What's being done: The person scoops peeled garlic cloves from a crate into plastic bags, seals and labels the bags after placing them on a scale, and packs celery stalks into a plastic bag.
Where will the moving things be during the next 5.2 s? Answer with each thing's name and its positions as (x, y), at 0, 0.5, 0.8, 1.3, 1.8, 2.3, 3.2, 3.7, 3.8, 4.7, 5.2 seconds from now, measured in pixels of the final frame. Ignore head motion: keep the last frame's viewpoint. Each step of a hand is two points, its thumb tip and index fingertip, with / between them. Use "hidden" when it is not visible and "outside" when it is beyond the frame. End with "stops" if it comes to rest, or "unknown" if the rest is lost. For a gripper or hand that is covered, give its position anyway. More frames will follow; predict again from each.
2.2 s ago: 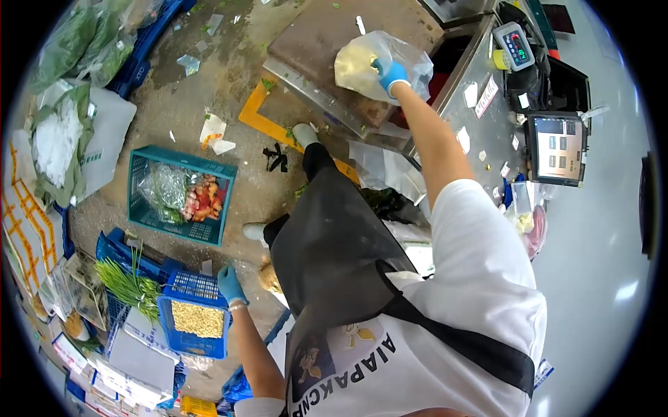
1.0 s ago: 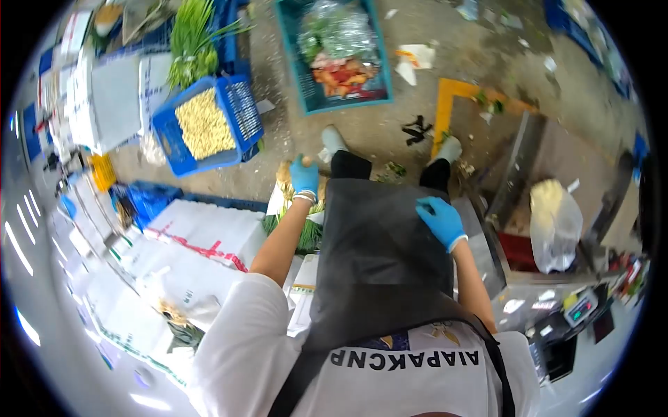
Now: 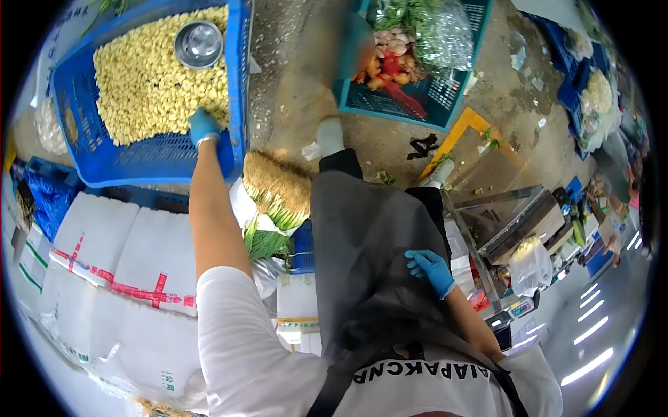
clear plastic bag of peeled garlic: (529, 266) (529, 266) (529, 266) (537, 269) (535, 275) (535, 275) (540, 287) (539, 362) (536, 371) (474, 365) (481, 380)
handful of peeled garlic cloves: hidden (237, 190) (539, 299) (532, 264) (534, 277) hidden hidden hidden hidden hidden hidden
left hand: (210, 114)/(206, 110) (227, 165)/(232, 152) (540, 296)/(543, 292) (528, 273)/(528, 266) (537, 277)/(535, 275) (545, 279)/(540, 278) (553, 251)/(551, 247) (537, 349)/(541, 343) (533, 362)/(536, 352) (484, 365)/(482, 363) (475, 362)/(476, 355)
right hand: (417, 256)/(410, 255) (466, 277)/(458, 275) (538, 301)/(542, 305) (535, 298)/(535, 294) (532, 314)/(530, 311) (528, 323)/(527, 318) (527, 304)/(526, 300) (540, 352)/(541, 346) (535, 357)/(535, 353) (469, 348)/(469, 344) (472, 358)/(474, 355)

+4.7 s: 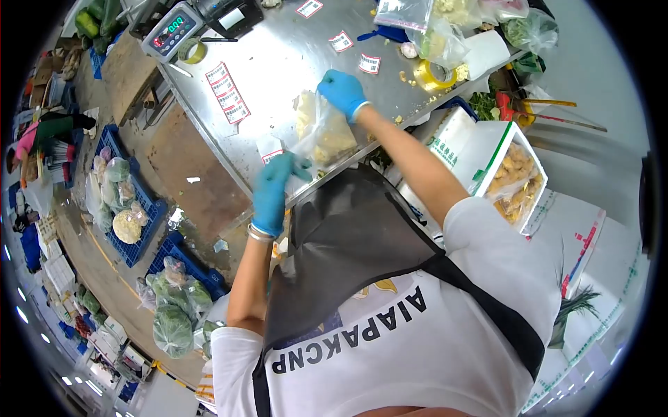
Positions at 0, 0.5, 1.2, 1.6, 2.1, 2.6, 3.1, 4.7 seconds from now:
clear plastic bag of peeled garlic: (324, 130) (304, 130) (228, 161) (228, 161) (228, 161) (228, 161) (228, 161) (78, 236)
red-bordered barcode label: (272, 155) (272, 155) (272, 155) (263, 164) (267, 171) (269, 149) (304, 106) hidden
white label backing paper: (268, 144) (268, 144) (260, 162) (256, 172) (262, 172) (265, 159) (270, 237) hidden
left hand: (294, 162)/(302, 158) (319, 142)/(312, 121) (264, 143)/(274, 134) (245, 166)/(241, 167) (250, 172)/(246, 170) (250, 171)/(246, 171) (253, 232)/(251, 231) (85, 239)/(91, 231)
right hand: (325, 88)/(322, 88) (325, 117)/(318, 112) (304, 128)/(284, 103) (266, 193)/(267, 189) (256, 162)/(259, 162) (258, 150)/(263, 151) (305, 116)/(303, 108) (215, 187)/(214, 178)

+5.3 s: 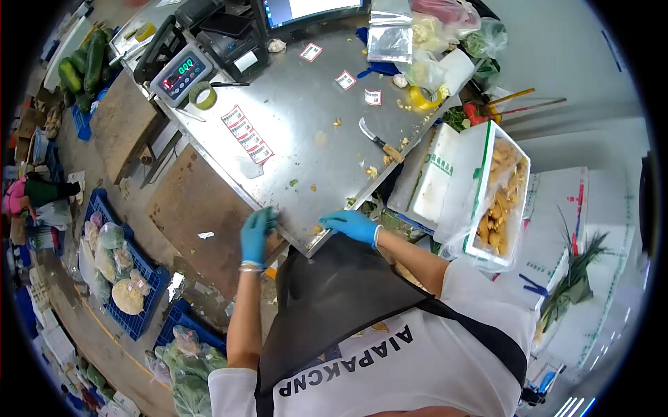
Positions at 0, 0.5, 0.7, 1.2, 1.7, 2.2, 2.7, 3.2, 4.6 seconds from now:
red-bordered barcode label: (311, 52) (311, 52) (311, 51) (305, 91) (300, 139) stops
red-bordered barcode label: (373, 97) (373, 97) (373, 97) (373, 97) (373, 97) (323, 176) (317, 180) stops
left hand: (262, 213)/(268, 209) (305, 170)/(301, 167) (305, 169)/(301, 166) (304, 171)/(300, 168) (305, 172)/(301, 169) (319, 236)/(316, 227) (328, 302)/(332, 308) (331, 315)/(331, 319) (364, 288)/(356, 279)
right hand: (329, 223)/(325, 220) (363, 63)/(357, 59) (324, 46)/(321, 44) (307, 119)/(301, 113) (388, 86)/(398, 78) (326, 170)/(321, 164) (411, 188)/(408, 198) (444, 112)/(447, 107) (394, 314)/(393, 313)

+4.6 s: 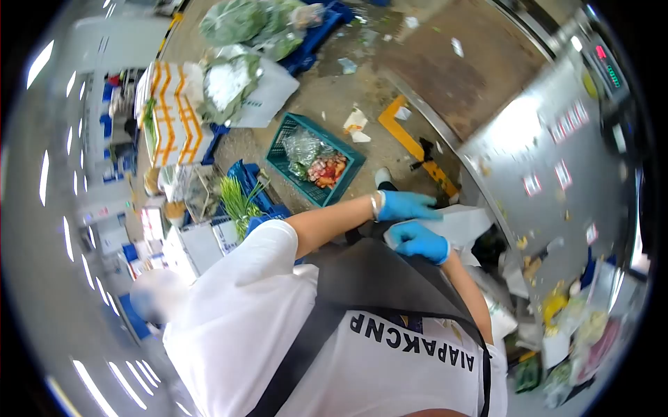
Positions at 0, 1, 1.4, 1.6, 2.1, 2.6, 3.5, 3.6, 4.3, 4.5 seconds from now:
large empty translucent plastic bag: (451, 225) (298, 149) (293, 123) (267, 133) (213, 182) (175, 211) (161, 166) (151, 171) (141, 181) (148, 177)
left hand: (433, 218)/(435, 208) (315, 157)/(321, 157) (293, 138)/(296, 137) (273, 154)/(274, 154) (218, 227)/(219, 228) (178, 210)/(172, 209) (155, 199)/(158, 198) (145, 198)/(148, 196) (143, 161)/(144, 159) (151, 155)/(153, 154)
right hand: (399, 251)/(399, 250) (297, 146)/(304, 154) (294, 123)/(301, 130) (261, 137)/(269, 139) (207, 129)/(207, 133) (163, 202)/(166, 204) (143, 143)/(146, 145) (140, 143)/(143, 145) (155, 144)/(158, 142) (157, 140)/(161, 137)

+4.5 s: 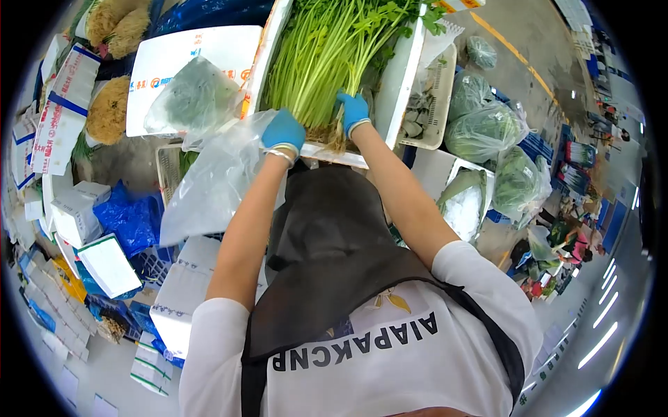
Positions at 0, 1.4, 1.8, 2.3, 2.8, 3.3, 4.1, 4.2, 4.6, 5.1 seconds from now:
large empty translucent plastic bag: (217, 177) (240, 147) (260, 133) (254, 134) (251, 134) (253, 131) (293, 140) (282, 131) (246, 126) (271, 141)
bunch of celery stalks: (342, 60) (338, 52) (364, 42) (343, 39) (355, 47) (360, 61) (384, 62) (381, 68) (384, 79) (376, 61)
left hand: (296, 124)/(292, 119) (294, 90)/(293, 103) (371, 84)/(356, 94) (355, 80)/(320, 62) (338, 106)/(325, 96) (310, 92)/(301, 98) (409, 120)/(390, 107) (358, 105)/(353, 96) (314, 94)/(310, 90) (360, 94)/(354, 109)
right hand: (338, 94)/(344, 92) (334, 82)/(326, 91) (384, 85)/(364, 91) (350, 47)/(336, 57) (370, 76)/(355, 79) (381, 77)/(386, 88) (390, 75)/(376, 80) (388, 75)/(373, 80) (390, 76)/(376, 78) (387, 71)/(374, 77)

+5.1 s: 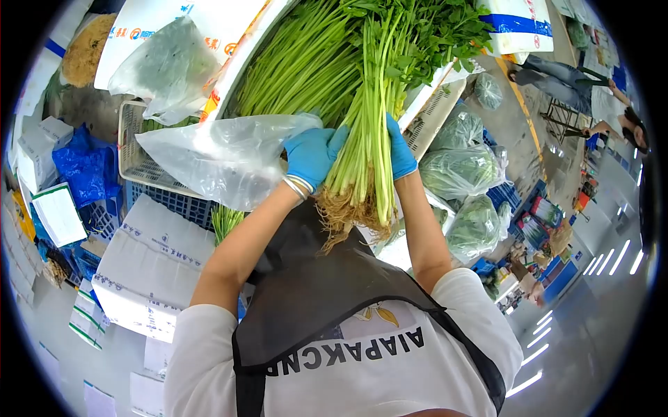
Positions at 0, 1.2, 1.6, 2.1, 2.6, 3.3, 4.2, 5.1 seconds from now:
large empty translucent plastic bag: (228, 158) (254, 179) (261, 174) (241, 160) (232, 142) (230, 164) (267, 245) (293, 165)
bunch of celery stalks: (378, 99) (395, 107) (381, 91) (406, 108) (430, 135) (451, 176) (468, 209) (504, 276)
left hand: (344, 131)/(331, 141) (358, 133)/(356, 134) (405, 169)/(361, 121) (346, 116)/(322, 80) (326, 72)/(322, 36) (318, 119)/(304, 105) (432, 285)/(425, 228) (409, 78)/(388, 66)
right hand: (386, 114)/(368, 112) (402, 111)/(375, 99) (392, 96)/(363, 94) (418, 104)/(390, 88) (440, 142)/(413, 121) (446, 180)/(424, 153) (470, 227)/(440, 183) (481, 306)/(479, 285)

